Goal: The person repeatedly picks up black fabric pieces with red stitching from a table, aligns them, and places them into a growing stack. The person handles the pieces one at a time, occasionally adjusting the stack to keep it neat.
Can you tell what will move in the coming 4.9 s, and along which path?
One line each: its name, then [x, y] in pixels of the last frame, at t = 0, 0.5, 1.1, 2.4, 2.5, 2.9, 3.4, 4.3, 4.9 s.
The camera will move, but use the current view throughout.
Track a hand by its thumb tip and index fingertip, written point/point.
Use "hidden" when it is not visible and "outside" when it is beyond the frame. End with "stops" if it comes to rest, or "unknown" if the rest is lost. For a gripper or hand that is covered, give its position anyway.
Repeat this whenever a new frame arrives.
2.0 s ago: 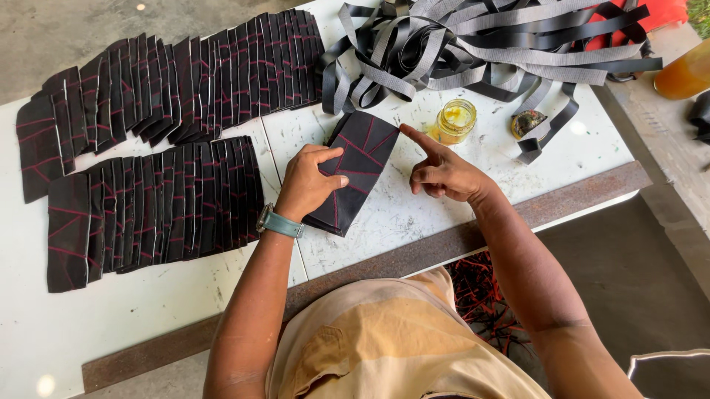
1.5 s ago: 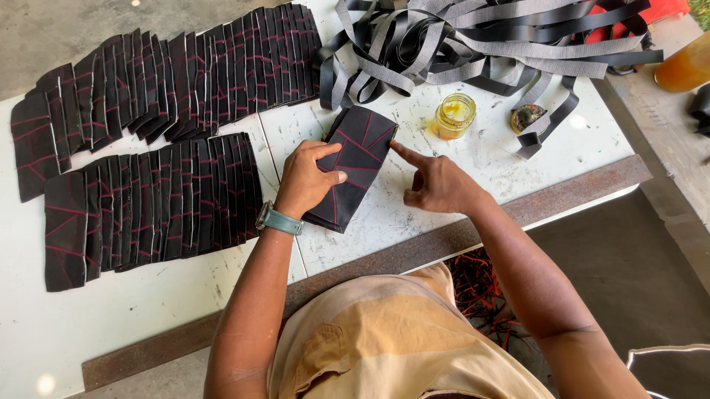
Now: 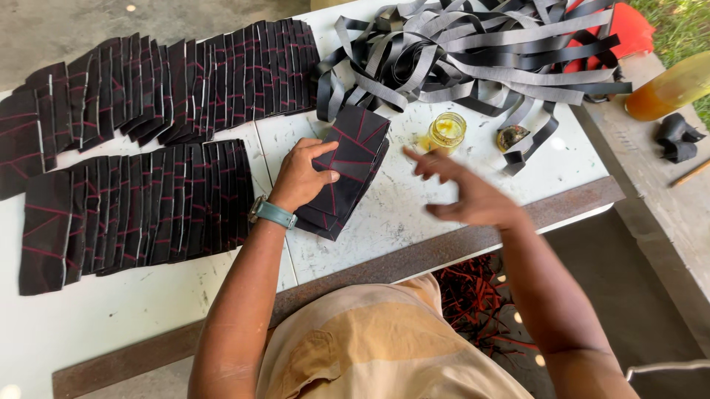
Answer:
black fabric piece with red stitching: [347, 163] [349, 164] [349, 164] [348, 163] [348, 162] [345, 161] [343, 162] [347, 164] [317, 103]
left hand: [336, 177]/[336, 144] [339, 180]/[339, 147] [338, 180]/[338, 147] [335, 181]/[338, 151] [336, 180]/[338, 151] [335, 180]/[338, 150] [331, 180]/[334, 151] [334, 182]/[336, 152] [271, 155]/[262, 133]
right hand: [426, 214]/[405, 155] [399, 220]/[379, 170] [380, 230]/[365, 190] [449, 155]/[448, 140] [439, 151]/[447, 138] [439, 160]/[441, 134] [447, 193]/[438, 159] [371, 249]/[348, 214] [401, 238]/[408, 183]

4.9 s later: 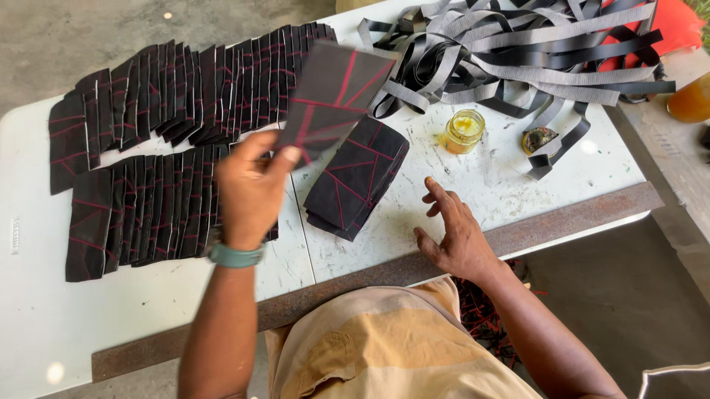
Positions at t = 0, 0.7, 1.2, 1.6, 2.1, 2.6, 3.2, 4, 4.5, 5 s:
black fabric piece with red stitching: [335, 98] [18, 121] outside [55, 206] [64, 208] [76, 209] [90, 211] stops
black fabric piece with red stitching: [356, 175] [356, 175] [356, 175] [356, 175] [356, 175] [356, 175] [356, 175] [355, 166] [348, 140] [358, 153]
left hand: [293, 150]/[284, 128] [6, 191]/outside outside [43, 242]/[16, 244] [49, 241]/[32, 245] [60, 244]/[47, 250] [313, 170]/[291, 148] [337, 158]/[334, 154] [332, 141]/[336, 143] [349, 154]/[349, 132]
right hand: [421, 234]/[429, 178] [432, 222]/[453, 169] [423, 210]/[445, 157] [422, 205]/[439, 155] [422, 205]/[438, 156] [417, 207]/[428, 160] [467, 150]/[458, 121] [498, 167]/[536, 85] [379, 178]/[434, 116] [415, 176]/[434, 118]

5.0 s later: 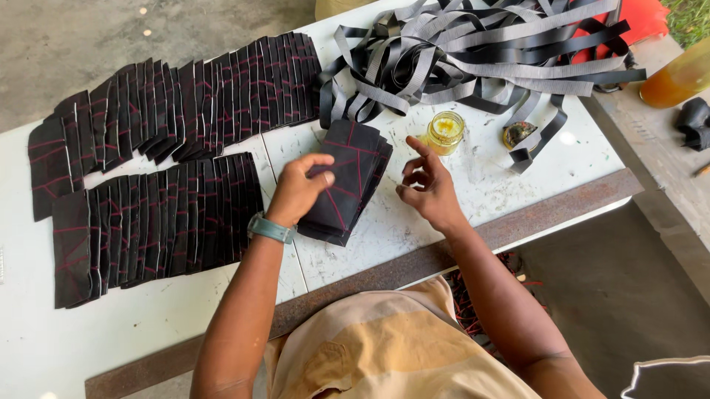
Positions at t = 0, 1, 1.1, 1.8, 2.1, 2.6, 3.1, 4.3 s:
left hand: [333, 177]/[332, 155] [338, 198]/[339, 167] [337, 197]/[338, 165] [335, 197]/[336, 164] [335, 197]/[337, 165] [337, 195]/[341, 164] stops
right hand: [400, 192]/[413, 135] [399, 187]/[390, 143] [401, 190]/[390, 148] [400, 204]/[384, 154] [399, 212]/[381, 165] [474, 163]/[448, 136] [478, 191]/[448, 159] [390, 234]/[370, 187]

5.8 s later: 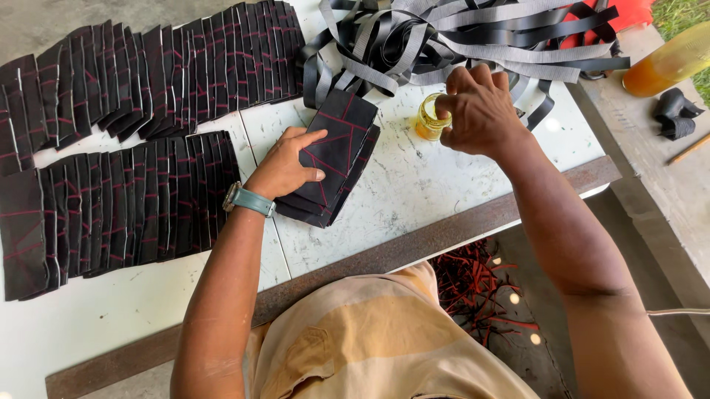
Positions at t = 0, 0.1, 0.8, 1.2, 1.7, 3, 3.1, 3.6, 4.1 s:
black fabric piece with red stitching: [333, 150] [333, 151] [334, 149] [333, 148] [331, 147] [319, 102] [284, 86] outside outside
left hand: [321, 179]/[325, 134] [321, 179]/[324, 134] [319, 176]/[324, 133] [320, 177]/[323, 132] [320, 177]/[323, 132] [294, 124]/[285, 88] [265, 123]/[243, 66] outside outside
right hand: [449, 133]/[445, 118] [448, 136]/[440, 120] [410, 228]/[378, 166] [378, 230]/[347, 177] [362, 244]/[327, 207] [357, 181]/[391, 113] [357, 182]/[387, 113] [392, 193]/[420, 130] [403, 181]/[427, 121]

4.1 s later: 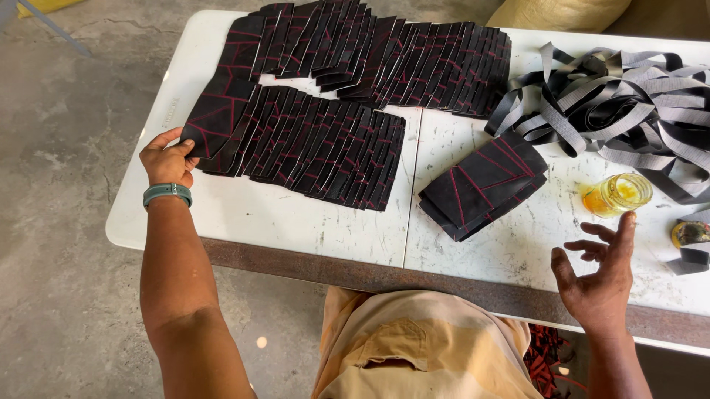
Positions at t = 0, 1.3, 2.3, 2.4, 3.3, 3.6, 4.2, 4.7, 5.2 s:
black fabric piece with red stitching: [219, 112] [266, 134] stops
stack of black fabric pieces: [484, 185] [496, 203] [494, 200] [494, 200] [504, 196] [494, 197] stops
left hand: [189, 141]/[184, 130] [434, 259]/[462, 173] [448, 233]/[458, 173] [466, 196]/[458, 158] [495, 190]/[511, 165] [486, 200]/[508, 173] stops
right hand: [558, 253]/[633, 213] [534, 210]/[582, 138] [571, 223]/[622, 168] [630, 225]/[663, 193] [654, 225]/[638, 190] [697, 262]/[702, 213] [575, 246]/[568, 187] [568, 234]/[564, 180] [544, 266]/[540, 205]

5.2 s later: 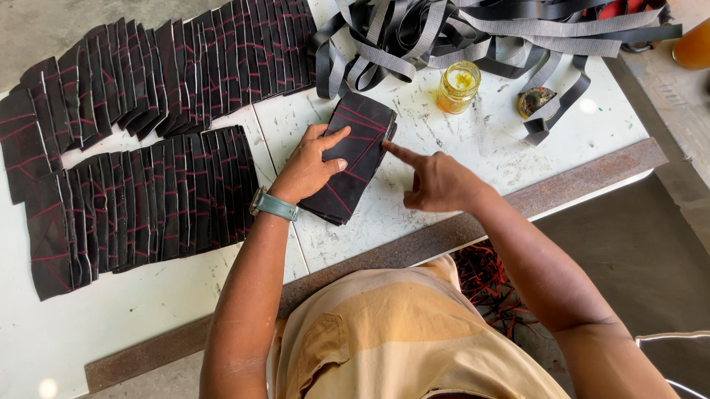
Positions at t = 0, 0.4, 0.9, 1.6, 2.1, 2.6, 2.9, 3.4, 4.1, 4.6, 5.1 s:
right hand: [415, 197]/[386, 145] [400, 203]/[382, 145] [392, 208]/[373, 166] [400, 206]/[385, 178] [480, 116]/[451, 89] [448, 197]/[410, 131] [414, 196]/[382, 137] [402, 223]/[366, 174] [384, 234]/[351, 194] [479, 115]/[460, 80] [490, 118]/[461, 93]

